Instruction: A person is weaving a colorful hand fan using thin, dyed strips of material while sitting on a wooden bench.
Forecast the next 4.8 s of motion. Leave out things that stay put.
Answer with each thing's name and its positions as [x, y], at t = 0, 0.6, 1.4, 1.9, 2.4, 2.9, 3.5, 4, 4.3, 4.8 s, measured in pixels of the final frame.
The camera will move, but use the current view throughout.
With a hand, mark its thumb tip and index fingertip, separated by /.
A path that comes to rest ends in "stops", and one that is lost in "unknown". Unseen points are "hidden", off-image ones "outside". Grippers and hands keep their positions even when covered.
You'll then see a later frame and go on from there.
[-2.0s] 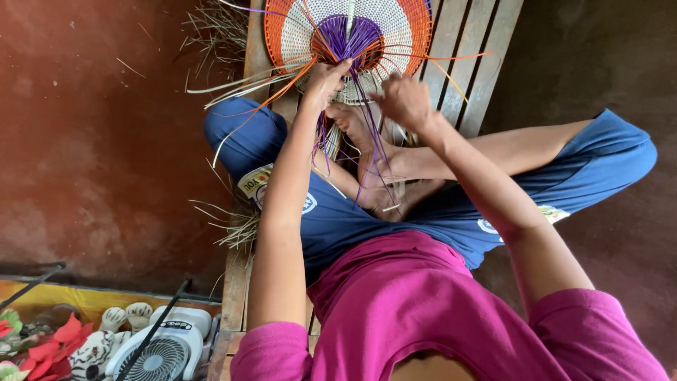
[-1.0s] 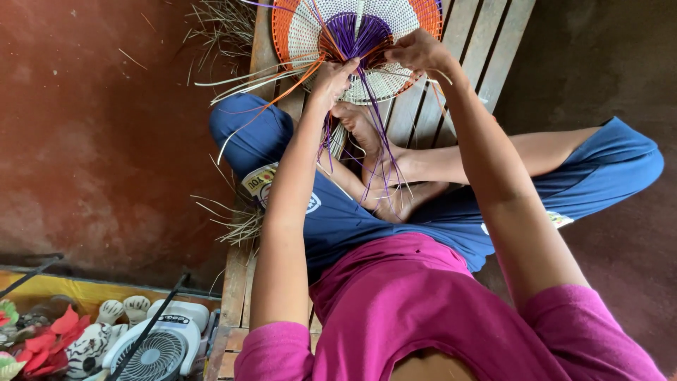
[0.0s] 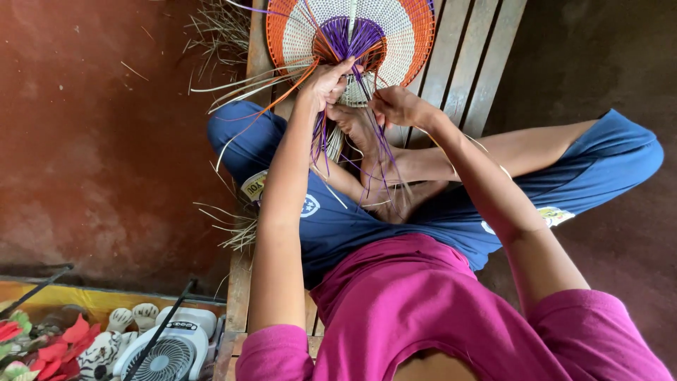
left hand: [355, 58]/[363, 69] [348, 68]/[351, 84] [352, 75]/[344, 85] [349, 72]/[348, 78] [350, 67]/[346, 78] [351, 74]/[342, 78] [352, 74]/[343, 78] [350, 73]/[338, 75] [336, 53]/[339, 74] [345, 72]/[344, 74]
right hand: [371, 102]/[381, 116] [342, 63]/[354, 75] [309, 134]/[321, 125] [372, 73]/[382, 84] [368, 56]/[363, 56] [370, 86]/[378, 88] [399, 122]/[406, 103] [361, 71]/[357, 83] [356, 81]/[354, 90] [347, 70]/[346, 82]

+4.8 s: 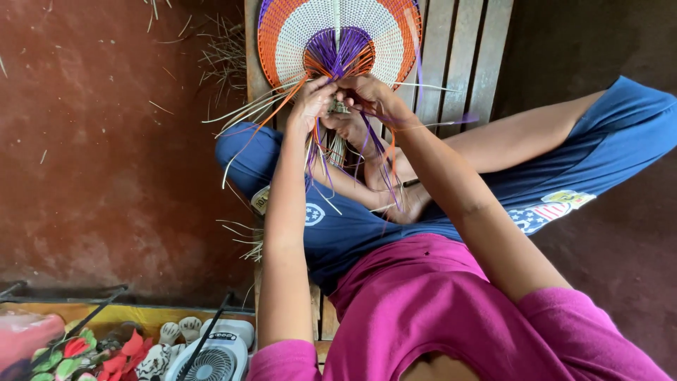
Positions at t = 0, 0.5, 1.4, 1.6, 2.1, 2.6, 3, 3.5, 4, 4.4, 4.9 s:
left hand: [338, 83]/[338, 84] [332, 82]/[335, 86] [331, 74]/[338, 87] [333, 80]/[338, 86] [383, 139]/[387, 151] [310, 51]/[297, 66] [310, 80]/[305, 90] [305, 69]/[308, 84] [350, 106]/[350, 97] [386, 122]/[376, 132] [341, 99]/[325, 84]
right hand: [338, 81]/[338, 92] [345, 95]/[343, 90] [342, 71]/[343, 89] [338, 77]/[339, 89] [330, 98]/[337, 85] [344, 85]/[339, 74] [341, 87]/[339, 72] [338, 88]/[337, 72] [335, 92]/[339, 74] [343, 98]/[348, 99] [347, 88]/[355, 93]

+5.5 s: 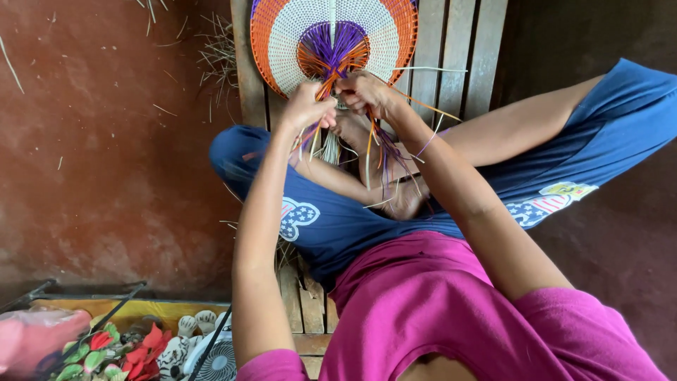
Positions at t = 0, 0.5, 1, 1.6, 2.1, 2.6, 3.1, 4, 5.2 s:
orange, white and purple woven hand fan: [333, 35] [329, 38] [325, 39] [325, 40] [320, 41] [320, 41] [322, 38] stops
left hand: [335, 95]/[325, 98] [328, 87]/[325, 96] [327, 88]/[328, 90] [325, 89]/[315, 80] [326, 88]/[325, 95] [328, 87]/[321, 92] [330, 81]/[328, 90] [328, 83]/[324, 90] [328, 77]/[328, 86]
right hand: [339, 84]/[345, 92] [335, 90]/[341, 102] [351, 71]/[351, 77] [351, 64]/[347, 59] [340, 76]/[336, 75] [329, 64]/[323, 69] [330, 94]/[336, 96] [342, 94]/[345, 103] [343, 74]/[353, 85]

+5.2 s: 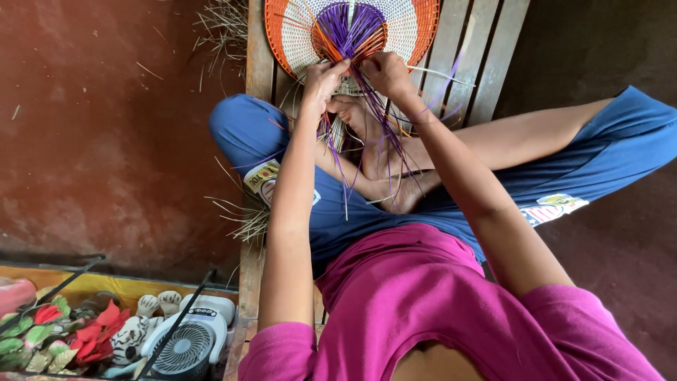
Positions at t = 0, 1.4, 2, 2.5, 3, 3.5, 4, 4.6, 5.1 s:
left hand: [350, 62]/[347, 71] [350, 63]/[340, 81] [356, 56]/[338, 85] [355, 57]/[346, 84] [355, 57]/[344, 83] [360, 63]/[337, 84] [359, 80]/[350, 82] [346, 76]/[342, 79] [344, 77]/[336, 81]
right hand: [364, 62]/[372, 75] [359, 14]/[328, 37] [353, 98]/[360, 101] [362, 59]/[368, 79] [363, 56]/[371, 78] [368, 71]/[373, 83] [324, 118]/[322, 120] [344, 65]/[368, 47] [350, 75]/[353, 35]

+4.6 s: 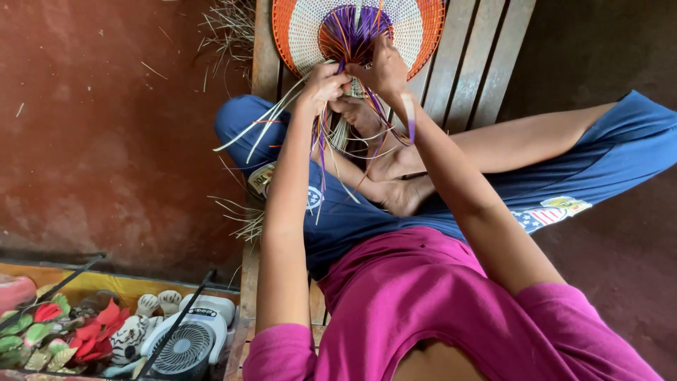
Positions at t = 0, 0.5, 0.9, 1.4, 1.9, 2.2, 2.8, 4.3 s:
right hand: [350, 67]/[374, 50] [356, 77]/[360, 38] [392, 114]/[375, 116] [363, 56]/[368, 65] [361, 72]/[359, 77] [362, 69]/[359, 85] [356, 83]/[360, 93] [357, 78]/[362, 86]

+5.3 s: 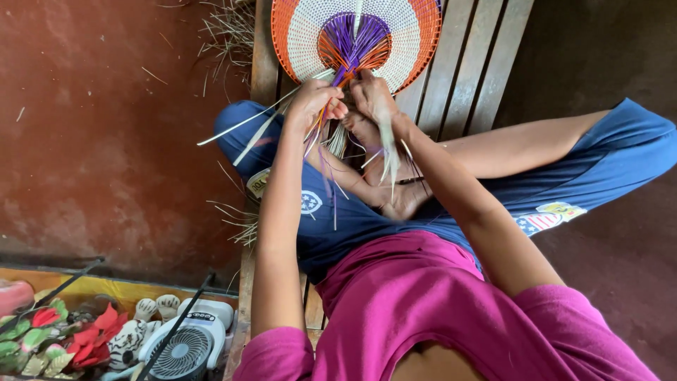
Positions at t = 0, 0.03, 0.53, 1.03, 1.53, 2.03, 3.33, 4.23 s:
left hand: [340, 92]/[344, 97] [342, 89]/[345, 94] [336, 82]/[338, 83] [335, 97]/[336, 102] [365, 106]/[358, 52] [347, 13]/[337, 10] [334, 80]/[332, 84] [352, 80]/[350, 69]
right hand: [354, 84]/[360, 92] [353, 82]/[357, 89] [348, 78]/[354, 81] [353, 76]/[353, 83] [347, 63]/[346, 61] [357, 69]/[363, 79] [344, 71]/[357, 77] [360, 88]/[356, 91]

